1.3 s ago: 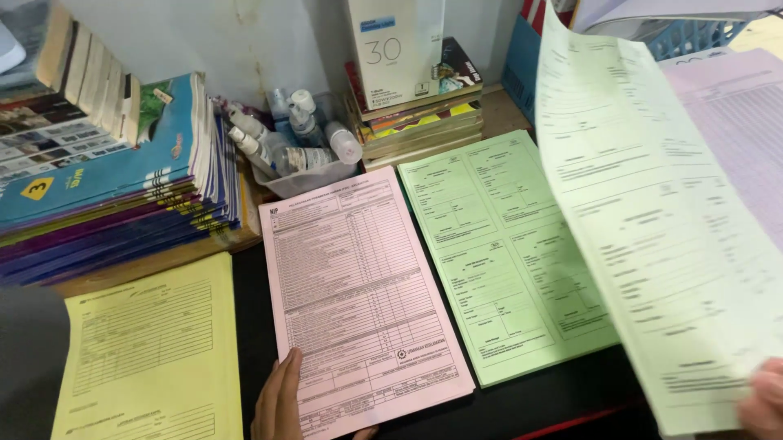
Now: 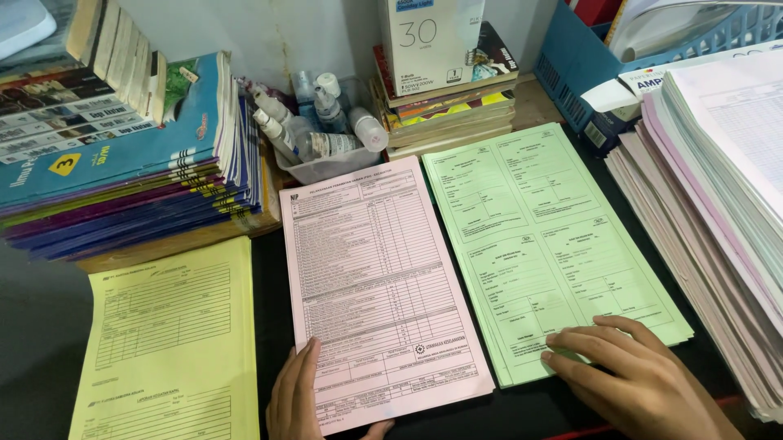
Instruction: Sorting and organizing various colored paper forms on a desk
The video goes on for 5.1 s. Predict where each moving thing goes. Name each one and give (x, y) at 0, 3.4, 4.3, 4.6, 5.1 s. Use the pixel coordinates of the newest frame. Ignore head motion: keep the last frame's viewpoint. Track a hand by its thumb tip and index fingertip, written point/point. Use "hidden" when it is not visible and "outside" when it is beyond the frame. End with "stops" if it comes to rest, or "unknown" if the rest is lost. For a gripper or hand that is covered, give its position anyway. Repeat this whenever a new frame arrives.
green four-panel form: (557, 251) (539, 238) stops
pink grid form: (744, 128) (643, 289) (436, 296) (419, 286) (405, 299)
left hand: (387, 409)/(316, 344) (403, 422)/(308, 341) (389, 423)/(344, 366) (376, 430)/(365, 407) (387, 432)/(367, 413)
right hand: (568, 381)/(548, 361) (590, 417)/(571, 411) (596, 216)/(552, 234) (580, 176)/(545, 207) (562, 199)/(530, 209)

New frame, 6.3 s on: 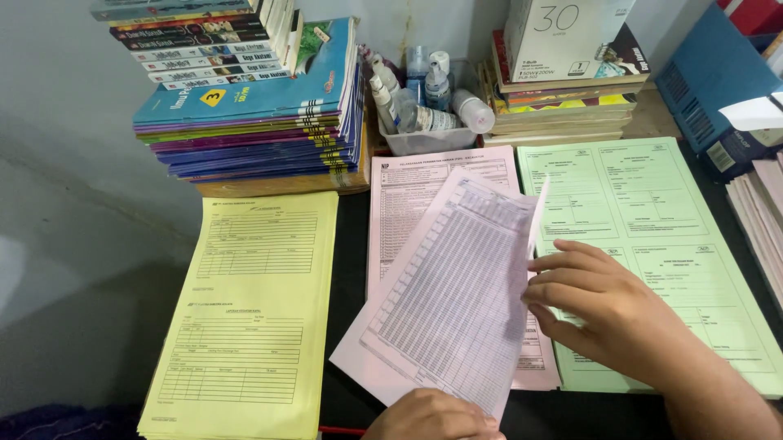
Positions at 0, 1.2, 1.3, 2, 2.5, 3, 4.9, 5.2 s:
pink grid form: (453, 293) (456, 265) (456, 266) (452, 261) (450, 262) (452, 258) (458, 260) (458, 260)
green four-panel form: outside outside outside outside outside outside (758, 282) (675, 249)
left hand: outside/(497, 439) (490, 415)/(491, 398) (476, 408)/(468, 372) (456, 402)/(393, 309) (454, 393)/(395, 309) (453, 389)/(397, 306) (415, 363)/(398, 308) (445, 385)/(401, 308)
right hand: (530, 313)/(527, 305) (529, 303)/(520, 264) (527, 305)/(519, 268) (530, 416)/(482, 294) (544, 406)/(482, 338) (538, 405)/(484, 333) outside (706, 429)/(683, 369)

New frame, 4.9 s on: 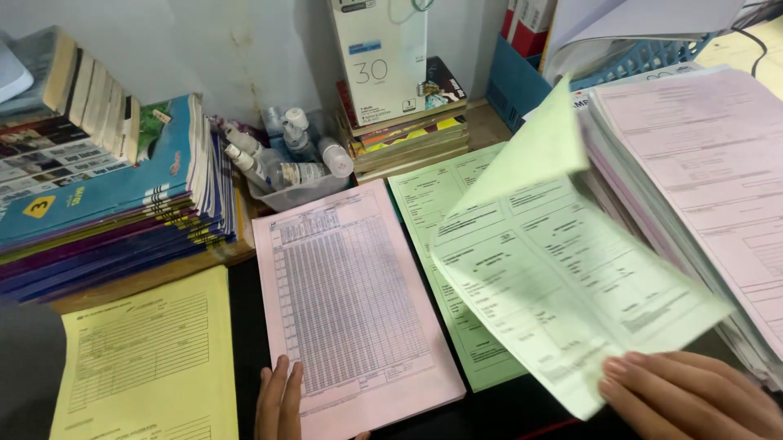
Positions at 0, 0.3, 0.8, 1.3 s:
green four-panel form: (563, 257) (499, 249) stops
left hand: (329, 419)/(303, 366) (365, 429)/(304, 366) (371, 420)/(304, 364) (372, 423)/(303, 365)
right hand: (630, 403)/(607, 387) (556, 395)/(536, 346) (557, 393)/(539, 354) (539, 383)/(519, 358)

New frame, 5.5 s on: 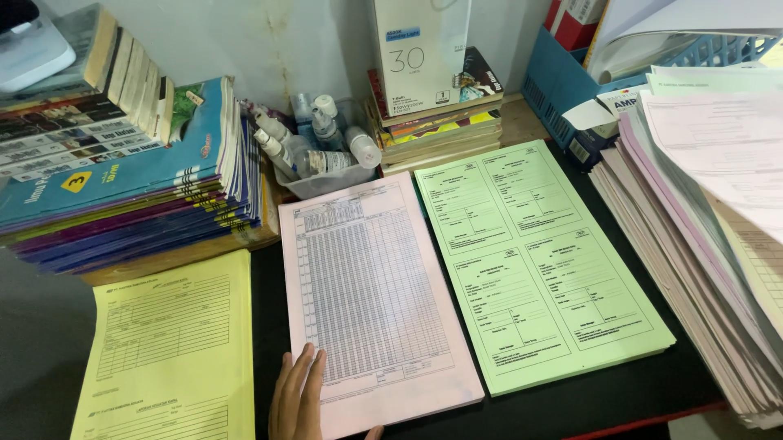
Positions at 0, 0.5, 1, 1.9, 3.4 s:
pink form with text boxes: hidden (554, 269) (461, 334) (376, 342) (367, 301)
left hand: (386, 422)/(326, 354) (383, 432)/(299, 370) outside/(330, 400) outside outside/(322, 364)

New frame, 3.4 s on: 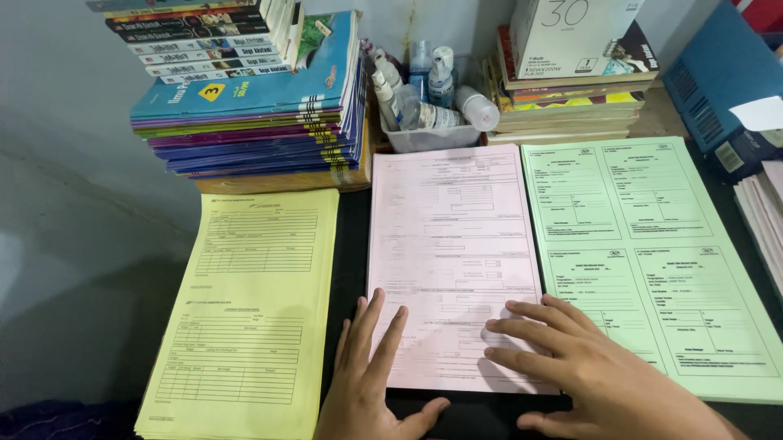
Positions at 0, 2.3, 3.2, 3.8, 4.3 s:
green two-table form: hidden hidden (658, 249) (663, 246) (675, 249)
left hand: (448, 404)/(403, 310) (421, 374)/(383, 299) (419, 376)/(384, 303) (424, 376)/(386, 303) (426, 374)/(386, 302)

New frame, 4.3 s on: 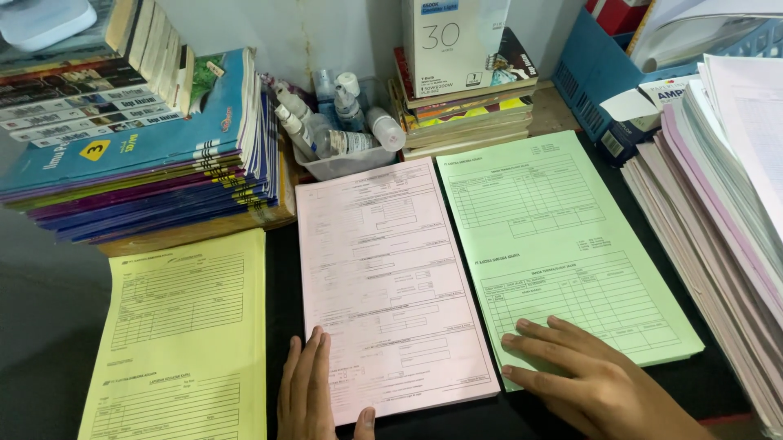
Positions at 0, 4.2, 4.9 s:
green two-table form: (557, 251) (490, 265) (490, 265)
pink grid form: (752, 122) hidden (452, 290)

